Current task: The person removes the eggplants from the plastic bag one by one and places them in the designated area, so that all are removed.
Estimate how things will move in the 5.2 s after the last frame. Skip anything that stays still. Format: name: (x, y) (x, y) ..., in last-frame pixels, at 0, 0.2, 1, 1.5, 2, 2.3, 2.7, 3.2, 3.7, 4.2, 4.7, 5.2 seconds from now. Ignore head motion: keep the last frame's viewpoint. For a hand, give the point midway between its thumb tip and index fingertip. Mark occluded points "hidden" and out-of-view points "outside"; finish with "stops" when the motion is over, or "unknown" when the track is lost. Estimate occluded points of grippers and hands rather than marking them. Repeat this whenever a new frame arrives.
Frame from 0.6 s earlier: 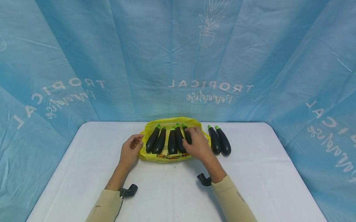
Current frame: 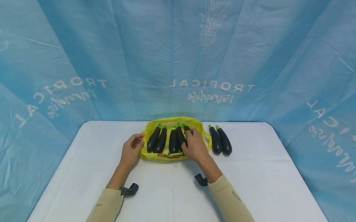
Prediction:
dark purple eggplant: (189, 134) (189, 134) (188, 136) (188, 136) (188, 135) (187, 134) (187, 134) (190, 134) (195, 134) (203, 133) (211, 133) (216, 134)
right hand: (180, 137) (181, 136) (185, 136) (186, 136) (186, 135) (185, 136) (185, 136) (188, 136) (194, 137) (202, 136) (209, 136) (214, 138)

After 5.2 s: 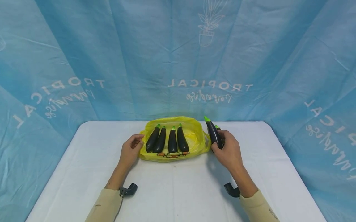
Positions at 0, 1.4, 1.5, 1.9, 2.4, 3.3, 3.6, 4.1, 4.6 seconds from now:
dark purple eggplant: (214, 133) (228, 132) (228, 132) (230, 133) (232, 135) (231, 138) stops
right hand: (213, 137) (226, 135) (227, 135) (229, 135) (231, 136) (230, 140) (230, 140) (231, 138) (228, 137)

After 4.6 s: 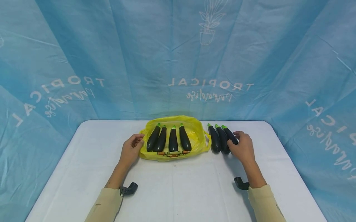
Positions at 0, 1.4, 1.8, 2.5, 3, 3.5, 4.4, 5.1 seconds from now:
right hand: (228, 136) (204, 133) (199, 133) (187, 135) (181, 136) stops

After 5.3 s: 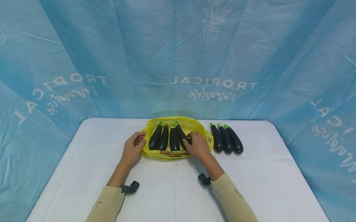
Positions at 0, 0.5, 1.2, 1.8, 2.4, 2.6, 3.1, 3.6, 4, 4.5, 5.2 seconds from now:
dark purple eggplant: (182, 134) (182, 134) (184, 131) (186, 132) (193, 132) (196, 131) (203, 132) (212, 133) (218, 133) (226, 133) (234, 131)
right hand: (182, 137) (182, 138) (184, 134) (187, 134) (193, 135) (196, 134) (204, 135) (213, 136) (219, 137) (226, 137) (234, 135)

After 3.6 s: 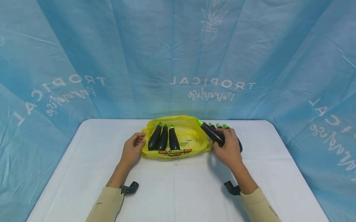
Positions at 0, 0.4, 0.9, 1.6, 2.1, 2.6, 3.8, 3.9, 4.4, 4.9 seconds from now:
dark purple eggplant: (211, 133) (216, 133) (225, 133) (233, 131) (237, 132) (242, 132) (242, 136) stops
right hand: (212, 136) (218, 137) (225, 137) (233, 135) (237, 135) (241, 136) stops

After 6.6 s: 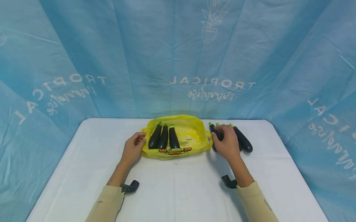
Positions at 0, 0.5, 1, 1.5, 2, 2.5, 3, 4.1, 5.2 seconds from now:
right hand: (210, 131) (202, 130) (196, 130) (190, 130) (184, 131) (177, 133) (173, 135) (166, 139) (169, 140)

